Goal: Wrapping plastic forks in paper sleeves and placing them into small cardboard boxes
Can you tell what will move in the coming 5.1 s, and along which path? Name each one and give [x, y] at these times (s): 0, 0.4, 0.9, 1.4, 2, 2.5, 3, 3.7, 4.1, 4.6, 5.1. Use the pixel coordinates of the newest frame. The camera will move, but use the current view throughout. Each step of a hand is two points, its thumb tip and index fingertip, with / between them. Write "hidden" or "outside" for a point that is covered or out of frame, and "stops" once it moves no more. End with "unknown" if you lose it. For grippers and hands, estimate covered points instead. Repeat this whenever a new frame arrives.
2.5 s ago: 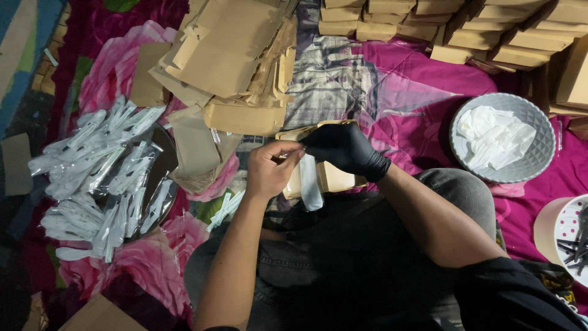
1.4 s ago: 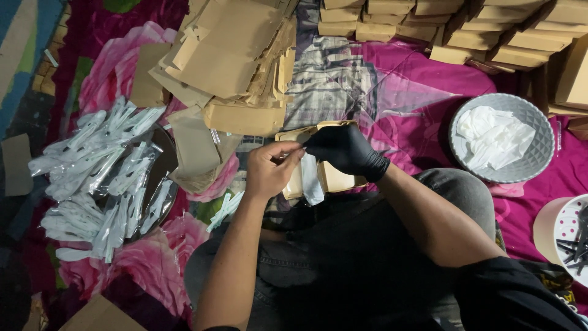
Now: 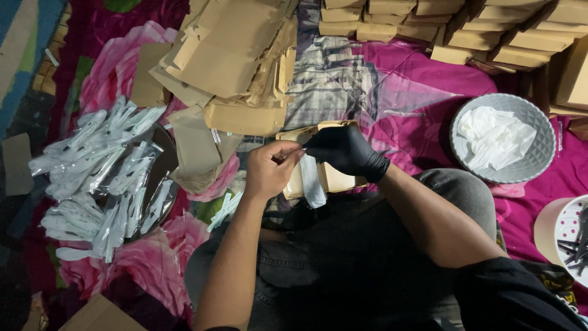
wrapped fork in white sleeve: [311, 179] [310, 177] [308, 177] [309, 178] [304, 159] [302, 159] [313, 163] stops
left hand: [299, 149]/[300, 146] [300, 151]/[300, 147] [301, 151]/[299, 147] [302, 152]/[299, 147] [281, 142]/[282, 135] [285, 137]/[286, 132] [270, 156]/[280, 153] [267, 165]/[270, 167] [269, 165]/[270, 169] [270, 165]/[273, 163] [270, 186]/[277, 175]
right hand: [308, 154]/[311, 152] [308, 153]/[312, 151] [309, 155]/[312, 152] [308, 154]/[310, 149] [299, 136]/[295, 133] [296, 135]/[298, 134] [306, 137]/[306, 136] [309, 141]/[316, 138] [310, 140]/[312, 141] [309, 141]/[313, 139] [348, 132]/[351, 114]

